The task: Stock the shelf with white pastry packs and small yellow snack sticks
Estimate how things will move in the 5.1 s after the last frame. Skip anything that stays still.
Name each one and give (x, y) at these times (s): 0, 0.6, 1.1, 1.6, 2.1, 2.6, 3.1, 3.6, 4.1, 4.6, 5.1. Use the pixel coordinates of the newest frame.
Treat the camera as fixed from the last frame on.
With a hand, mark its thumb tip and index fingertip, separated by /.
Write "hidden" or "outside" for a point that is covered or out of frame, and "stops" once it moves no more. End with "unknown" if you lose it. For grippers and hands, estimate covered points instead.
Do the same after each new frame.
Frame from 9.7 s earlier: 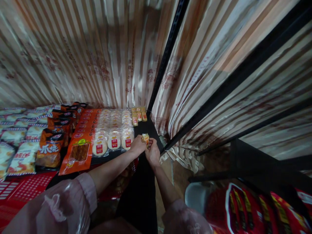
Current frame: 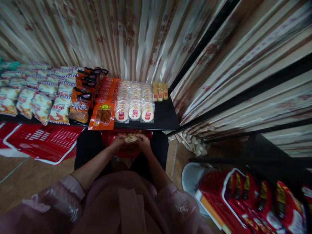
small yellow snack stick pack: (131, 139) (144, 137) (155, 132) (168, 126) (174, 121) (177, 116) (176, 112) (176, 110) (176, 106) (176, 100) (175, 95)
left hand: (128, 142)/(127, 139) (140, 140)/(138, 135) (149, 133)/(147, 129) (154, 128)/(157, 127) (161, 130)/(163, 127) (164, 120)/(166, 118) (168, 116)/(169, 114) (169, 115)/(170, 113) (171, 112)/(171, 109) (170, 108)/(173, 106) (169, 104)/(168, 99)
right hand: (139, 138)/(135, 136) (150, 134)/(146, 132) (159, 136)/(154, 130) (167, 130)/(165, 124) (173, 121)/(169, 118) (176, 119)/(172, 119) (174, 119)/(172, 118) (170, 119)/(171, 114) (168, 116)/(169, 111) (169, 111)/(171, 105) (169, 103)/(173, 100)

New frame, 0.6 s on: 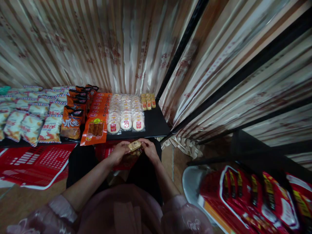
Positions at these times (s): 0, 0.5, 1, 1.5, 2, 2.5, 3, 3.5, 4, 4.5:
small yellow snack stick pack: (135, 146) (144, 140) (155, 133) (160, 128) (162, 123) (161, 119) (161, 117) (162, 114) (161, 108) (160, 104)
left hand: (132, 149)/(130, 144) (141, 141)/(138, 138) (145, 135)/(147, 135) (151, 137)/(153, 134) (153, 127)/(154, 125) (156, 123)/(157, 121) (157, 122)/(158, 120) (159, 119)/(159, 117) (158, 115)/(160, 113) (157, 112)/(155, 108)
right hand: (142, 142)/(138, 141) (150, 143)/(145, 138) (157, 137)/(154, 131) (160, 127)/(158, 125) (163, 125)/(160, 125) (162, 125)/(160, 125) (159, 126)/(159, 121) (157, 123)/(158, 118) (158, 118)/(159, 113) (157, 111)/(160, 108)

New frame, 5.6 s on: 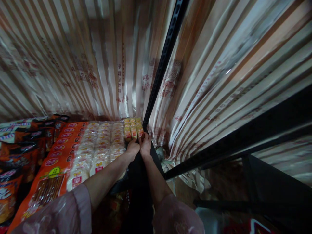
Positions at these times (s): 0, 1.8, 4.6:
left hand: (140, 146)/(141, 140) (136, 175)/(141, 171) unknown
right hand: (141, 138)/(143, 133) (136, 171)/(132, 166) unknown

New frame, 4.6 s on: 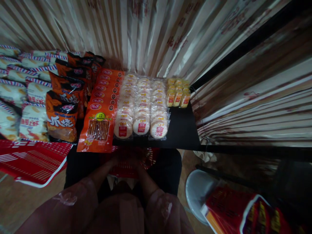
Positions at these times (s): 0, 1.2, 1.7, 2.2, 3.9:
small yellow snack stick pack: hidden hidden (131, 160) (140, 162) (181, 147)

